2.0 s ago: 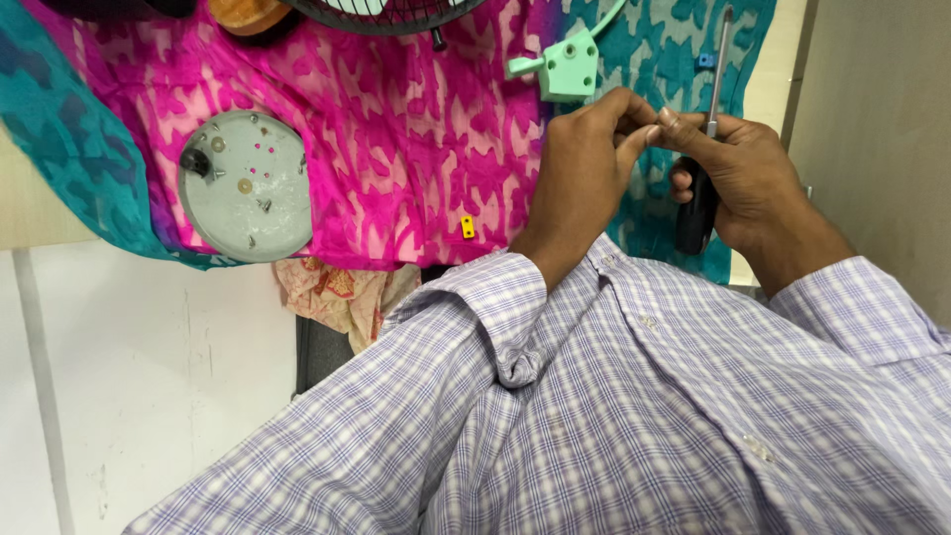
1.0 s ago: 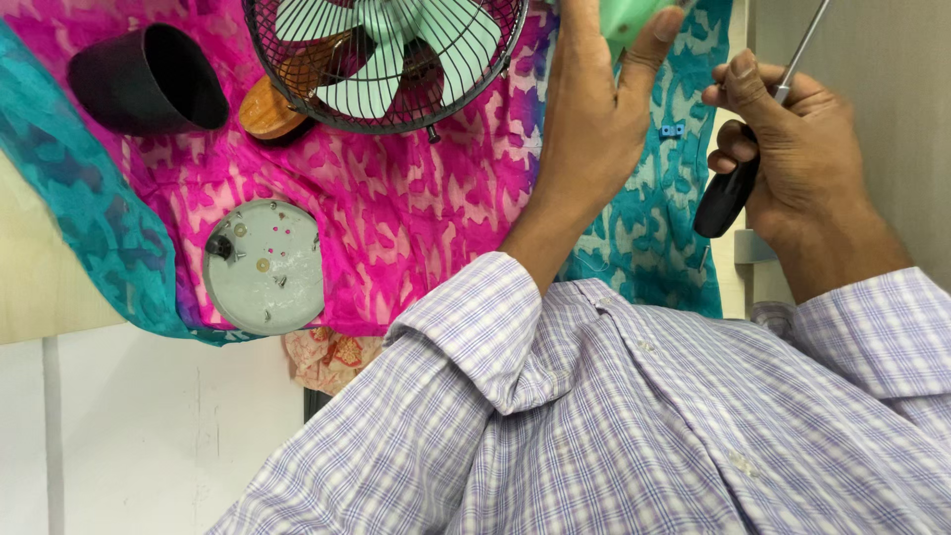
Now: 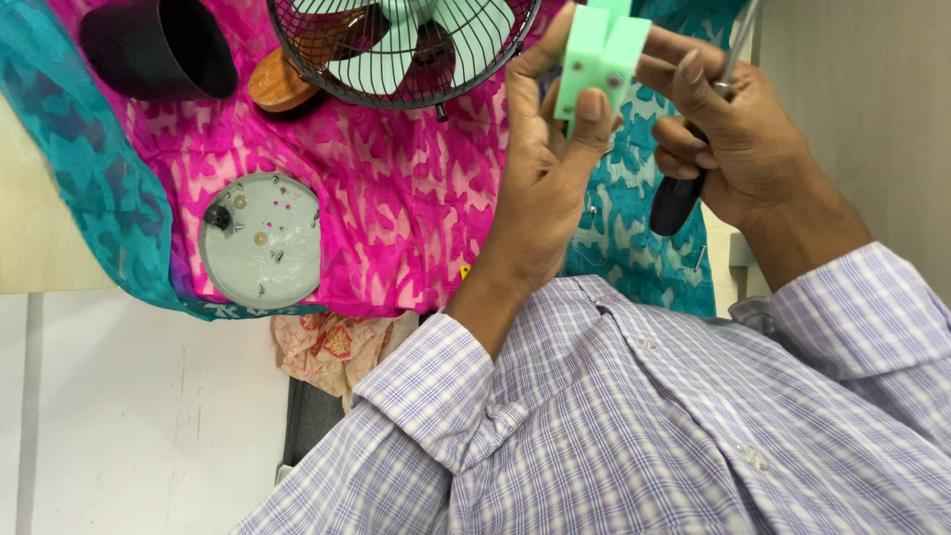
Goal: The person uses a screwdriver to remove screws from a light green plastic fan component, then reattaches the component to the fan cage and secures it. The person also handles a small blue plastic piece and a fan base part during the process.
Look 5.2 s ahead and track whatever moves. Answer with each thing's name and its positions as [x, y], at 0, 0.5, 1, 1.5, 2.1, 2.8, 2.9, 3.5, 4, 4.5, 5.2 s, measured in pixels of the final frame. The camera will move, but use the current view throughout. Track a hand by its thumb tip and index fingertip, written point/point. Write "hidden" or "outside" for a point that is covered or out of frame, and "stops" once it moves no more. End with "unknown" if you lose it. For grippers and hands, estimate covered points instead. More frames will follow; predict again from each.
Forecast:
black-handled screwdriver: [709, 122] [669, 119] [645, 135] [658, 125] [626, 134] [665, 133] [663, 135] [642, 154] [657, 162] [717, 176] [674, 142]
light green curved fan leg with clamp block: [600, 62] [617, 106] [587, 94] [605, 97] [538, 60] [567, 96] [563, 106] [558, 164] [566, 168] [522, 122] [542, 145]
light green clamp cover: [618, 65] [632, 109] [601, 98] [614, 104] [543, 60] [563, 95] [559, 105] [554, 164] [563, 170] [522, 122] [542, 145]
left hand: [591, 111]/[567, 44] [648, 154]/[583, 109] [622, 127]/[559, 66] [628, 134]/[575, 70] [574, 69]/[510, 36] [552, 98]/[558, 98] [553, 106]/[562, 103] [553, 166]/[542, 157] [562, 160]/[550, 154] [514, 109]/[516, 116] [534, 136]/[522, 136]
right hand: [704, 67]/[640, 49] [649, 74]/[597, 79] [618, 108]/[589, 98] [653, 59]/[593, 55] [584, 111]/[570, 138] [622, 82]/[617, 134] [617, 95]/[616, 142] [580, 149]/[579, 157] [596, 163]/[601, 155] [662, 184]/[668, 175] [637, 144]/[641, 132]

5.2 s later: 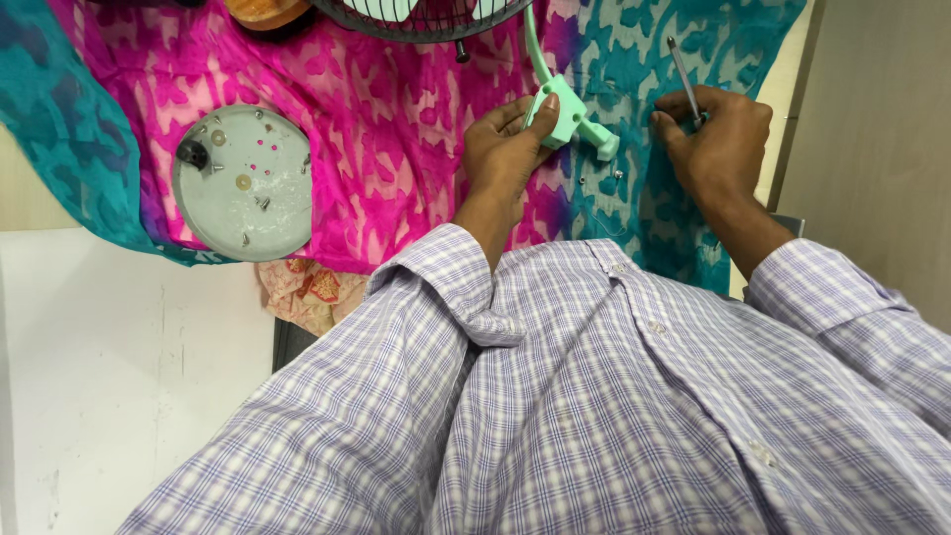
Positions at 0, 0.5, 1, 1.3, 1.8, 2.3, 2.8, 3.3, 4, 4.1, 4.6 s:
black-handled screwdriver: [698, 119] [698, 117] [641, 112] [674, 132] [659, 170] [695, 110] [693, 102] [692, 83] [671, 94] stops
left hand: [552, 102]/[536, 101] [551, 109]/[534, 102] [555, 112]/[531, 106] [559, 118]/[534, 113] [555, 118]/[535, 117] [556, 116]/[540, 120] [558, 119]/[538, 124] stops
right hand: [659, 119]/[664, 106] [643, 105]/[643, 105] [581, 130]/[597, 121] [627, 128]/[642, 100] [666, 213]/[657, 144] [732, 98]/[763, 80] [729, 87]/[754, 72] [729, 72]/[748, 54] [690, 46]/[725, 40] [686, 61]/outside [697, 36]/[714, 14]

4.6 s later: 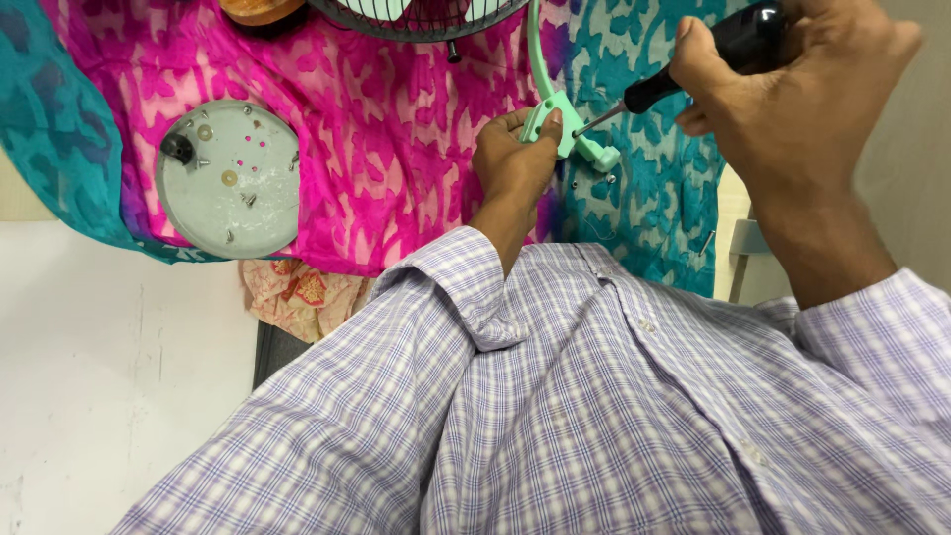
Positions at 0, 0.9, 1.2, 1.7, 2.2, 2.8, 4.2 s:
black-handled screwdriver: [666, 83] [678, 77] [670, 71] [677, 71] [647, 81] [669, 70] [684, 62]
left hand: [561, 114]/[539, 117] [560, 112]/[537, 116] [559, 111]/[541, 113] [551, 114]/[538, 118] [564, 110]/[549, 112] [566, 108]/[551, 114] [574, 105]/[560, 108]
right hand: [695, 27]/[712, 5] [694, 22]/[716, 8] [680, 38]/[722, 29] [702, 47]/outside [650, 28]/[692, 37] [682, 70]/[714, 19] [735, 60]/[746, 3]

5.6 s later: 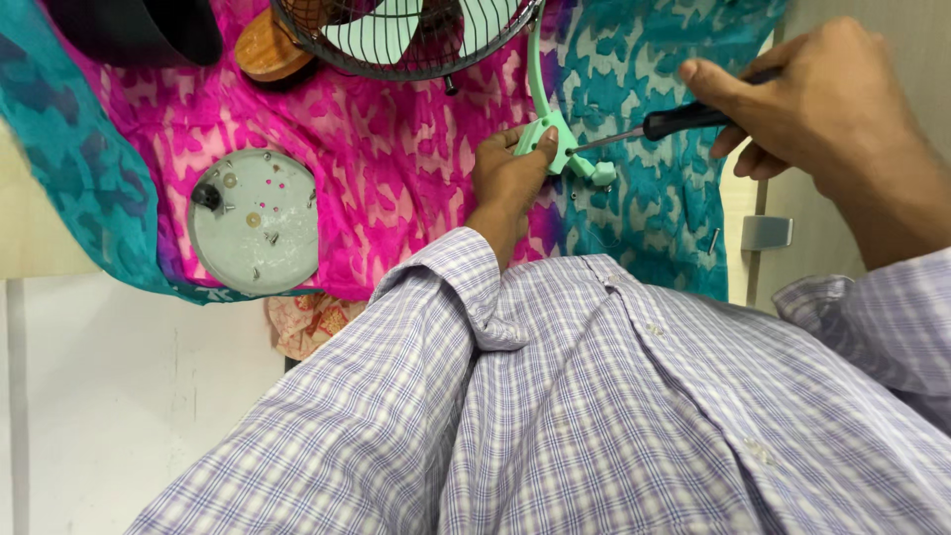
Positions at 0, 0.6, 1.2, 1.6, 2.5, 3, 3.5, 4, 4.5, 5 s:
black-handled screwdriver: [672, 122] [712, 152] [691, 154] [664, 130] [670, 131] [685, 135] [697, 135] stops
light green curved fan leg with clamp block: [551, 141] [568, 146] [531, 105] [538, 107] [538, 107] [536, 118] stops
light green clamp cover: [551, 141] [567, 143] [529, 104] [537, 106] [537, 106] [535, 117] stops
left hand: [556, 130]/[537, 132] [585, 147]/[570, 151] [517, 109]/[483, 87] [503, 155]/[497, 143] [585, 151]/[578, 142] [520, 110]/[517, 99] [519, 118]/[513, 105] [530, 115]/[516, 107] [515, 119]/[516, 107] [521, 116]/[524, 103]
right hand: [710, 81]/[753, 113] [766, 148]/[739, 185] [669, 183]/[679, 192] [617, 153]/[645, 151] [611, 166]/[650, 165] [628, 177]/[664, 171] [639, 167]/[671, 169] stops

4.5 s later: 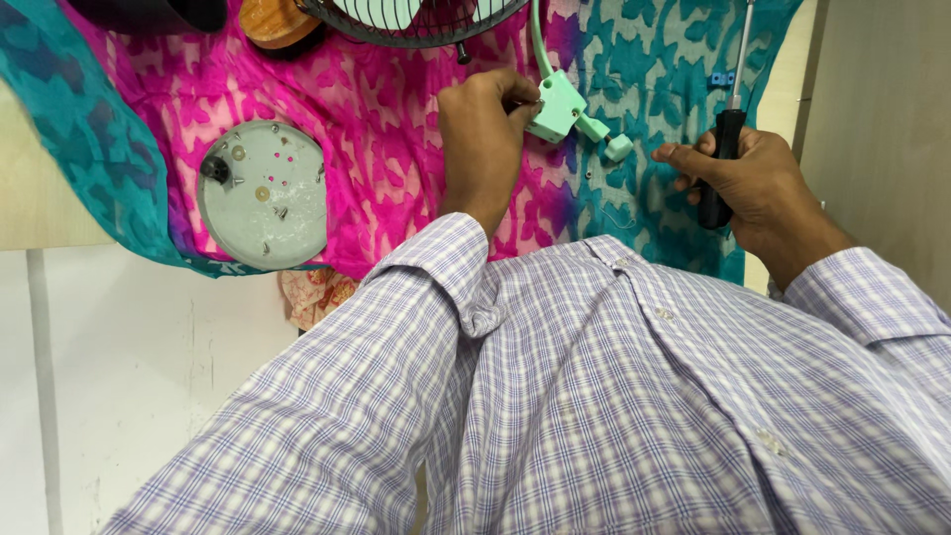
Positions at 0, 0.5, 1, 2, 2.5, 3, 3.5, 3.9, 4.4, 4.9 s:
black-handled screwdriver: [730, 119] [729, 119] [736, 117] [731, 122] [729, 124] [725, 126] [710, 119] [698, 109] [721, 108] [720, 114]
light green curved fan leg with clamp block: [557, 106] [557, 106] [557, 106] [557, 106] [557, 106] [559, 112] [579, 112] [629, 100] [627, 118] [633, 119]
light green clamp cover: [557, 104] [557, 104] [557, 104] [557, 104] [557, 104] [559, 110] [579, 111] [629, 96] [627, 115] [633, 115]
left hand: [533, 105]/[535, 92] [539, 101]/[543, 87] [524, 115]/[536, 98] [538, 116]/[533, 108] [534, 118]/[527, 109] [536, 115]/[526, 115] [555, 120]/[532, 107] [608, 101]/[605, 116] [606, 119]/[607, 139] [617, 123]/[616, 136]
right hand: [665, 157]/[702, 157] [664, 162]/[701, 160] [668, 161]/[707, 159] [665, 169]/[702, 163] [664, 171]/[699, 168] [665, 169]/[698, 166] [655, 154]/[679, 167] [653, 142]/[672, 163] [669, 131]/[676, 148] [666, 134]/[681, 146]

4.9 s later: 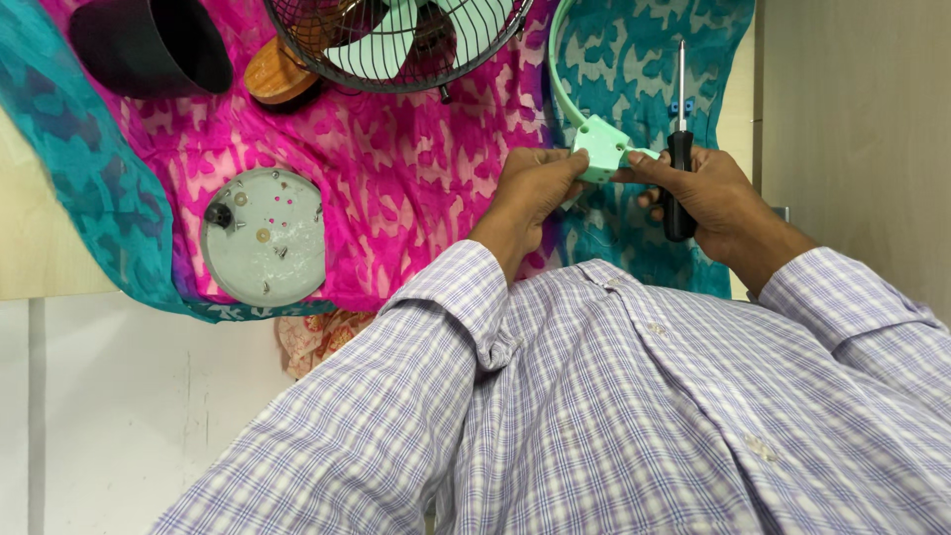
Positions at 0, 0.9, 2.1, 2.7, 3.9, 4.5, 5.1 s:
black-handled screwdriver: [681, 141] [689, 141] [668, 143] [648, 153] [615, 153] [615, 151] [664, 139]
light green curved fan leg with clamp block: [600, 149] [611, 136] [611, 124] [611, 124] [584, 154] [562, 164] [556, 164]
light green clamp cover: [600, 146] [614, 134] [616, 125] [616, 125] [595, 163] [579, 171] [627, 129]
small yellow terminal connector: [459, 266] [459, 266] [459, 266] [466, 179] [471, 174] stops
left hand: [587, 152]/[587, 163] [579, 165]/[588, 144] [437, 179]/[426, 163] [477, 174]/[472, 151] [294, 209]/[288, 206] [312, 185]/[290, 163] [491, 194]/[488, 183]
right hand: [632, 161]/[648, 171] [639, 148]/[648, 162] [623, 163]/[651, 183] [611, 179]/[633, 194] [585, 185]/[625, 137] [574, 196]/[606, 151] [629, 133]/[641, 138]

